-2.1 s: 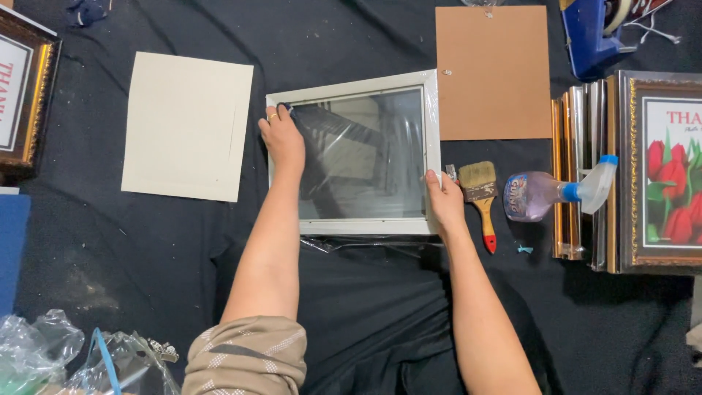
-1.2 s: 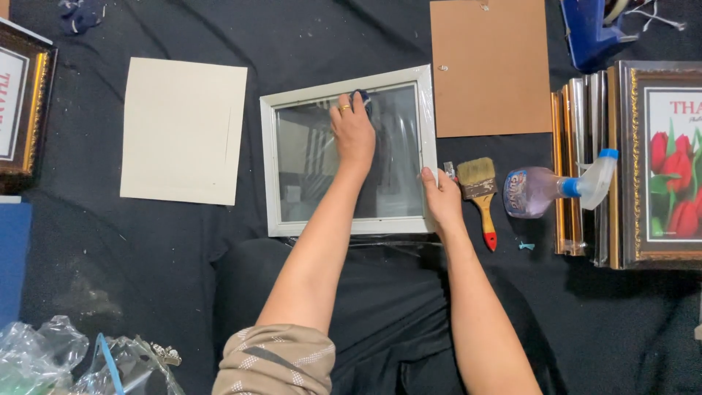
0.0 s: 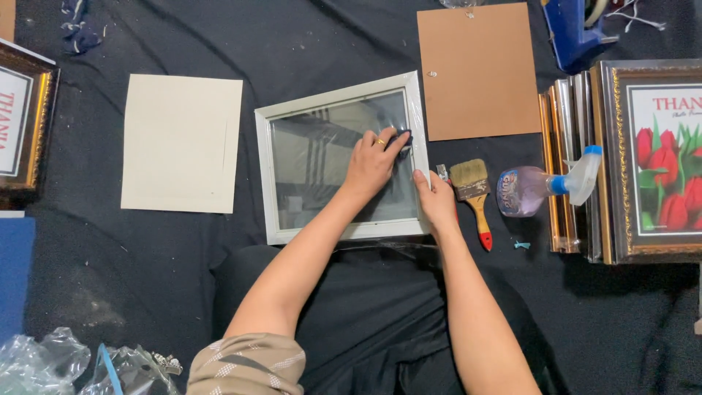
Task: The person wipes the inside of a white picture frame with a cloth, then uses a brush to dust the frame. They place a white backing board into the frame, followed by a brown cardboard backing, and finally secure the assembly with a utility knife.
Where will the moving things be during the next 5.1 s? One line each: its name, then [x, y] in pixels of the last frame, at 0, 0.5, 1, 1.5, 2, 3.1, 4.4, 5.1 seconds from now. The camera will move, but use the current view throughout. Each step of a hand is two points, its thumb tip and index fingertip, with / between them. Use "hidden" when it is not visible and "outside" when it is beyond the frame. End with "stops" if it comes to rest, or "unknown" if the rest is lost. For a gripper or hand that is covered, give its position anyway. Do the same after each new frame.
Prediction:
dark blue wiping cloth: [401, 138] [399, 127] [397, 160] [403, 212] [373, 106] [351, 173] [307, 122] [291, 160]
left hand: [392, 151]/[405, 137] [392, 138]/[403, 124] [389, 167]/[401, 157] [398, 221]/[410, 215] [366, 113]/[379, 102] [340, 184]/[360, 169] [300, 133]/[310, 123] [283, 164]/[288, 154]
right hand: [414, 172]/[413, 177] [415, 171]/[413, 177] [422, 168]/[418, 172] [431, 165]/[424, 178] [428, 169]/[423, 179] stops

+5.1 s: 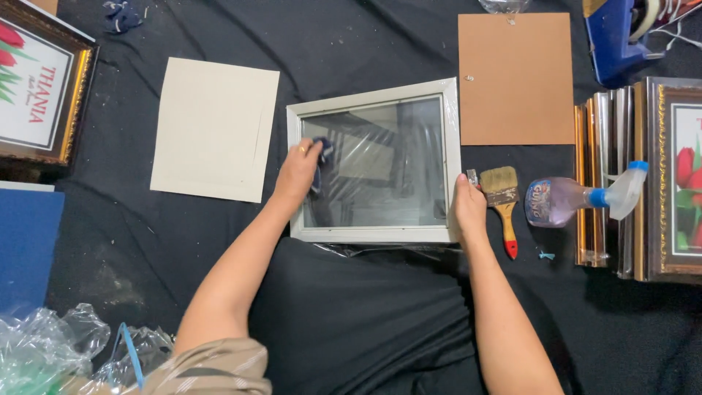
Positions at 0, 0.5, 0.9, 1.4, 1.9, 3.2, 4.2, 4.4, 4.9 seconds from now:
dark blue wiping cloth: [321, 154] [316, 166] [322, 126] [324, 202] [351, 173] [337, 114] [417, 97] [426, 102] [333, 142]
left hand: [313, 157]/[319, 147] [305, 176]/[309, 163] [316, 128]/[312, 117] [317, 204]/[319, 204] [352, 187]/[350, 174] [334, 135]/[341, 122] [415, 114]/[425, 97] [436, 124]/[442, 110] [322, 147]/[328, 138]

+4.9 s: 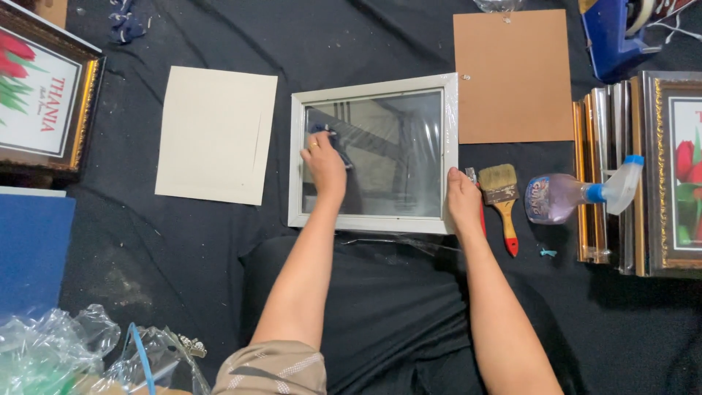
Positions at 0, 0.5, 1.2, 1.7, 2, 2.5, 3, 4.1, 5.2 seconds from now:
dark blue wiping cloth: [332, 142] [391, 180] [271, 182] [272, 180] [276, 179] [278, 178] [280, 177] [273, 177] [275, 178]
wooden paintbrush with red tip: [501, 201] [501, 201] [501, 201] [498, 196] [498, 197] [465, 178] [302, 214] [380, 205] [321, 181]
left hand: [322, 146]/[327, 137] [386, 191]/[394, 185] [266, 193]/[267, 178] [281, 198]/[285, 181] [282, 197]/[288, 181] [282, 195]/[291, 181] [281, 191]/[291, 181] [288, 183]/[287, 173] [286, 177]/[290, 176]
right hand: [454, 171]/[447, 177] [448, 174]/[444, 180] [455, 189]/[458, 187] [497, 217]/[514, 213] [483, 228]/[510, 218] [482, 172]/[488, 168] [295, 198]/[299, 196] [386, 190]/[391, 191] [322, 162]/[329, 161]

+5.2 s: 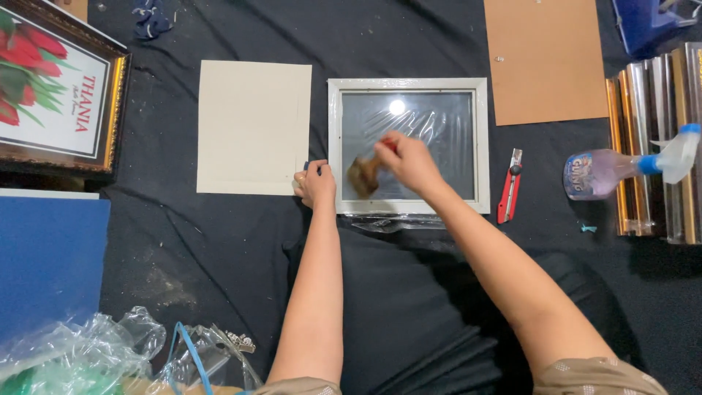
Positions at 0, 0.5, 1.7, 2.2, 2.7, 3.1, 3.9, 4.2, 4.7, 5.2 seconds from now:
wooden paintbrush with red tip: [372, 167] [363, 95] [484, 90] [479, 114] [493, 154] [496, 149] [341, 97] [357, 118] [374, 162] [389, 152]
left hand: [325, 167]/[327, 166] [324, 166]/[327, 167] [319, 165]/[330, 167] [323, 164]/[326, 167] [325, 165]/[328, 165] [326, 166]/[328, 166] [322, 165]/[330, 168] [318, 157]/[328, 166] stops
right hand: [374, 148]/[379, 146] [377, 69]/[379, 76] [494, 56]/[497, 65] [488, 96]/[494, 101] [504, 134]/[510, 137] [508, 126]/[513, 130] [356, 72]/[362, 81] [358, 116]/[363, 109] [381, 144]/[383, 142] [392, 164]/[395, 157]

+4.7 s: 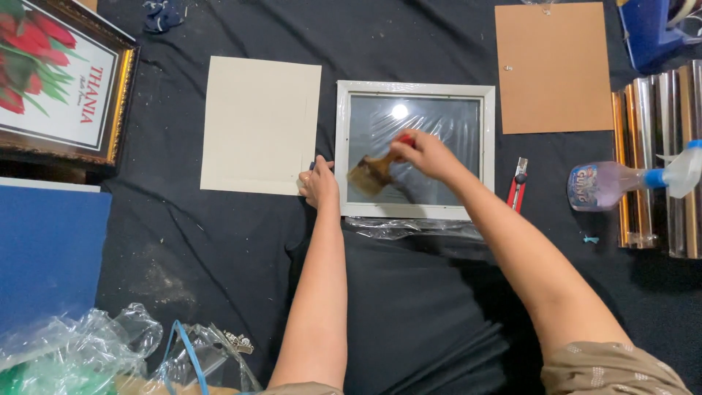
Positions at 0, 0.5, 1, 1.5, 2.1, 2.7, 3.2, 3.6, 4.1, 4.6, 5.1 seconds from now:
dark blue wiping cloth: [315, 167] [315, 166] [316, 165] [317, 166] [315, 165] [314, 169] [309, 176] [315, 179] [308, 178] [316, 216] [316, 216]
wooden paintbrush with red tip: [381, 167] [396, 157] [473, 130] [489, 167] [494, 97] [486, 195] [380, 191] [373, 160] [513, 136] [537, 169] [539, 176]
left hand: [318, 157]/[333, 165] [321, 158]/[333, 166] [324, 160]/[333, 166] [324, 160]/[333, 166] [325, 162]/[332, 167] [327, 162]/[330, 168] [311, 180]/[317, 175] [304, 186]/[309, 176] [304, 185]/[306, 174] [293, 186]/[298, 179] [315, 148]/[309, 141]
right hand: [388, 149]/[390, 147] [398, 169]/[401, 162] [473, 134]/[480, 133] [499, 164]/[503, 159] [504, 88]/[508, 90] [485, 189]/[493, 189] [390, 181]/[393, 181] [372, 163]/[376, 158] [506, 163]/[502, 154] [508, 184]/[520, 177] [503, 177]/[503, 176]

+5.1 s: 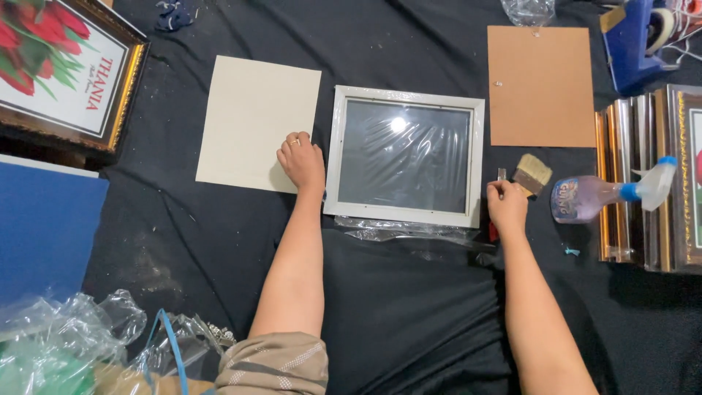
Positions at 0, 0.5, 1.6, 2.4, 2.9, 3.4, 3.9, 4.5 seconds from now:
cream-white backing board: [259, 124] [252, 122] [389, 245] [438, 131] [404, 155] stops
left hand: [310, 148]/[305, 140] [291, 130]/[292, 123] [415, 298]/[415, 300] [318, 216]/[315, 207] [335, 200]/[331, 188] [335, 201]/[328, 186] [333, 199]/[321, 191] [341, 198]/[321, 191]
right hand: [489, 186]/[490, 186] [489, 182]/[486, 182] [449, 235]/[449, 228] [491, 179]/[502, 167] [455, 191]/[462, 178] [463, 198]/[475, 184] [462, 204]/[479, 190] [458, 202]/[481, 190]

